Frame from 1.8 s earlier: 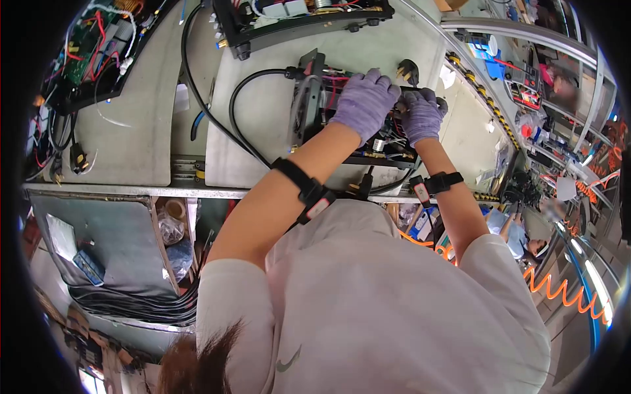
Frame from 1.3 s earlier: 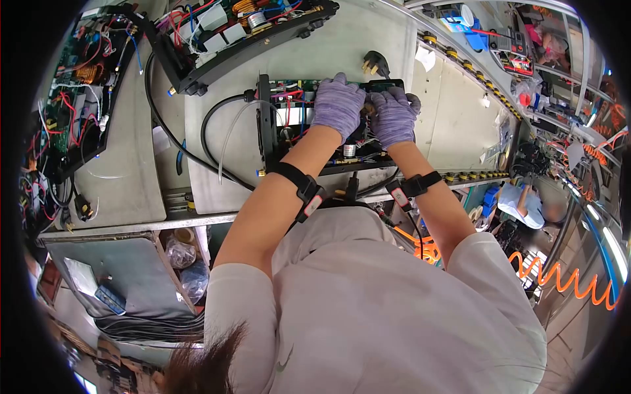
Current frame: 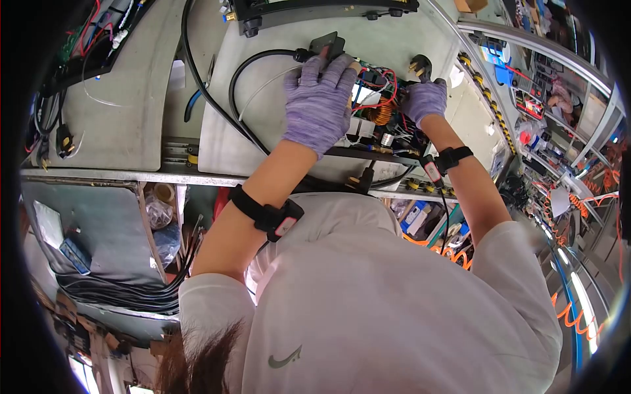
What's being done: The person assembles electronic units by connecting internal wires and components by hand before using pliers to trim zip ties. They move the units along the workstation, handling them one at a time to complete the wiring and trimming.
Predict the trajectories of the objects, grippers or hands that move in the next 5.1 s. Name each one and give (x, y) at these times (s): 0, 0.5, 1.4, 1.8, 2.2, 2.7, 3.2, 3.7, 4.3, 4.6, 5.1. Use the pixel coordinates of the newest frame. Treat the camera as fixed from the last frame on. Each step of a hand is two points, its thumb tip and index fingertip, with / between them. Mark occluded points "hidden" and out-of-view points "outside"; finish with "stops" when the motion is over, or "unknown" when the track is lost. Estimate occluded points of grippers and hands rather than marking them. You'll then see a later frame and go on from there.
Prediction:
open black electronic unit with power cord: (365, 106) (362, 106) (371, 109) (389, 120) (377, 112) (379, 116) (380, 111) (378, 112) (385, 118) (411, 131) (417, 138)
gray conveyor pallet board: (325, 89) (325, 89) (325, 89) (325, 89) (325, 89) (325, 89) (325, 89) (348, 70) (360, 77) (392, 87) (402, 95)
left hand: (345, 97)/(354, 69) (344, 98)/(354, 68) (348, 101)/(360, 72) (360, 99)/(369, 66) (306, 161)/(309, 139) (342, 203)/(328, 179) (389, 220)/(370, 203) (240, 130)/(206, 101) (268, 140)/(238, 126) (277, 135)/(278, 123) (251, 52)/(253, 39)
right hand: (407, 103)/(412, 99) (405, 98)/(411, 99) (405, 102)/(410, 102) (449, 118)/(459, 109) (430, 133)/(449, 120) (429, 134)/(448, 121) (430, 135)/(447, 121) (429, 135)/(447, 122) (439, 135)/(453, 128) (454, 146)/(467, 139) (454, 150)/(469, 145)

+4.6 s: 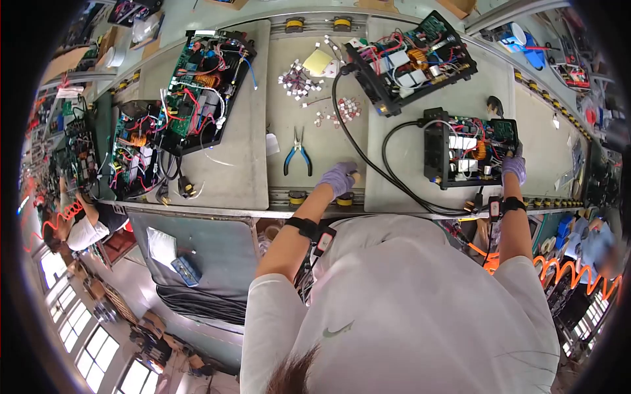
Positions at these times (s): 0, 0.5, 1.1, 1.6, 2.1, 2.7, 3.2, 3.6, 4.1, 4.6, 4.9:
open black electronic unit with power cord: (470, 151) (480, 156) (463, 148) (456, 144) (433, 146) (463, 159) (438, 149) (431, 147) stops
gray conveyor pallet board: (444, 116) (455, 120) (437, 115) (427, 109) (399, 109) stops
small connector wire: hidden (315, 110) (299, 127) (397, 151) (293, 159) (411, 190) (483, 127) hidden hidden hidden hidden
left hand: (354, 177)/(354, 168) (322, 120)/(319, 110) (305, 130)/(304, 125) (399, 155)/(398, 138) (297, 158)/(289, 148) (405, 186)/(407, 180) (365, 135)/(353, 128) (371, 127)/(361, 126) (318, 136)/(310, 137) (340, 144)/(334, 131) (349, 146)/(350, 132)
right hand: (509, 152)/(519, 140) (514, 156)/(527, 146) (504, 155)/(518, 144) (494, 160)/(511, 141) (486, 151)/(511, 138) (425, 196)/(425, 187) (485, 130)/(487, 126) (464, 130)/(463, 121) (463, 127)/(461, 123) stops

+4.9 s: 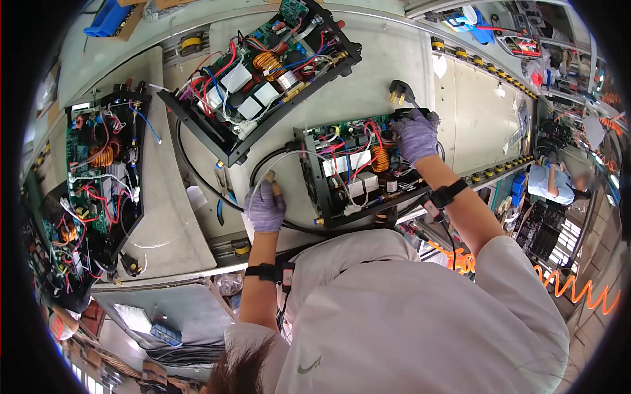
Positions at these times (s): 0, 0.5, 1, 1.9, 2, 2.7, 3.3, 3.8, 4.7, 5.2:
open black electronic unit with power cord: (261, 78) (261, 78) (261, 78) (261, 78) (261, 78) (258, 73) (266, 89) (261, 91) stops
left hand: (273, 188)/(270, 174) (275, 190)/(270, 173) (273, 189)/(269, 174) (275, 186)/(271, 171) (275, 187)/(271, 172) (232, 230)/(220, 217) (244, 133)/(242, 115) (240, 130)/(239, 115) (238, 130)/(237, 117) (279, 96)/(267, 80)
right hand: (399, 134)/(397, 127) (399, 134)/(397, 129) (400, 136)/(398, 129) (396, 138)/(396, 134) (396, 137)/(394, 134) (303, 109)/(300, 78) (332, 84)/(327, 69) (330, 84)/(322, 79) (325, 84)/(324, 80) (316, 80)/(314, 66)

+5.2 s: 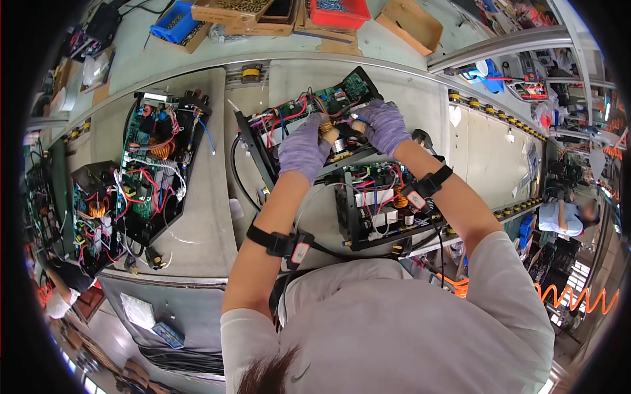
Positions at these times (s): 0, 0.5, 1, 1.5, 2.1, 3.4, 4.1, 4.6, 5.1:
left hand: (331, 134)/(322, 120) (336, 126)/(330, 115) (333, 112)/(326, 109) (331, 108)/(322, 105) (328, 109)/(321, 105) (324, 108)/(316, 106) (322, 107)/(316, 103) (334, 116)/(326, 113) (328, 115)/(325, 113)
right hand: (357, 125)/(357, 114) (356, 118)/(356, 109) (358, 110)/(356, 106) (354, 106)/(352, 103) (347, 107)/(345, 103) (342, 107)/(341, 99) (348, 113)/(347, 104) (351, 109)/(350, 103) (360, 110)/(360, 106)

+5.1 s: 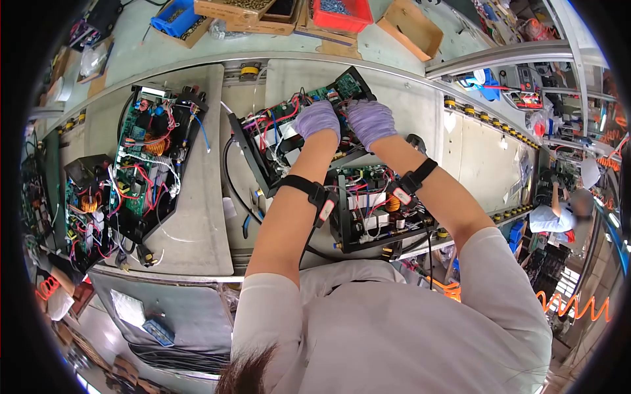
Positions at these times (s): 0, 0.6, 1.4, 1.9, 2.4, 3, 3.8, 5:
left hand: (325, 117)/(321, 115) (343, 133)/(344, 128) (329, 96)/(330, 92) (322, 101)/(324, 94) (325, 100)/(324, 94) (331, 105)/(326, 99) (322, 100)/(322, 91) (324, 111)/(320, 107)
right hand: (357, 113)/(357, 110) (351, 117)/(350, 106) (347, 108)/(349, 104) (349, 100)/(336, 84) (342, 103)/(341, 96) (342, 104)/(337, 93) (338, 107)/(335, 96) (339, 108)/(330, 96)

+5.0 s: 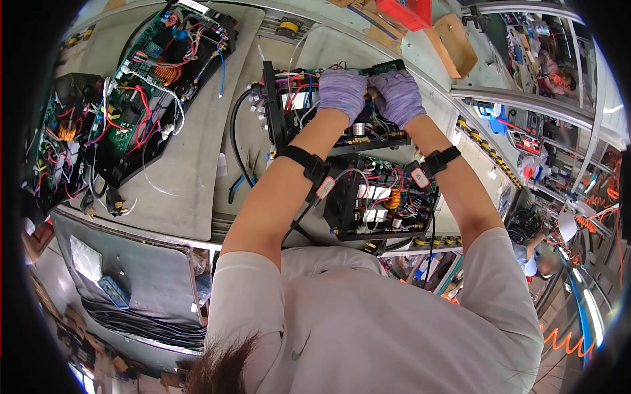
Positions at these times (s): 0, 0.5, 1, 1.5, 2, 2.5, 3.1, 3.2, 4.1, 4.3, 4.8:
left hand: (361, 92)/(356, 87) (296, 110)/(292, 91) (286, 110)/(284, 95) (286, 109)/(284, 95) (286, 110)/(284, 96) (285, 111)/(283, 96) (286, 111)/(285, 95) (286, 112)/(284, 95) (354, 89)/(356, 82) (356, 94)/(355, 81) (338, 91)/(339, 75)
right hand: (376, 94)/(372, 79) (376, 88)/(370, 77) (373, 90)/(374, 82) (373, 90)/(372, 82) (373, 85)/(375, 84) (373, 84)/(376, 84) (372, 81)/(377, 81) (373, 83)/(377, 82) (378, 94)/(373, 79) (376, 95)/(371, 81) (373, 91)/(372, 79)

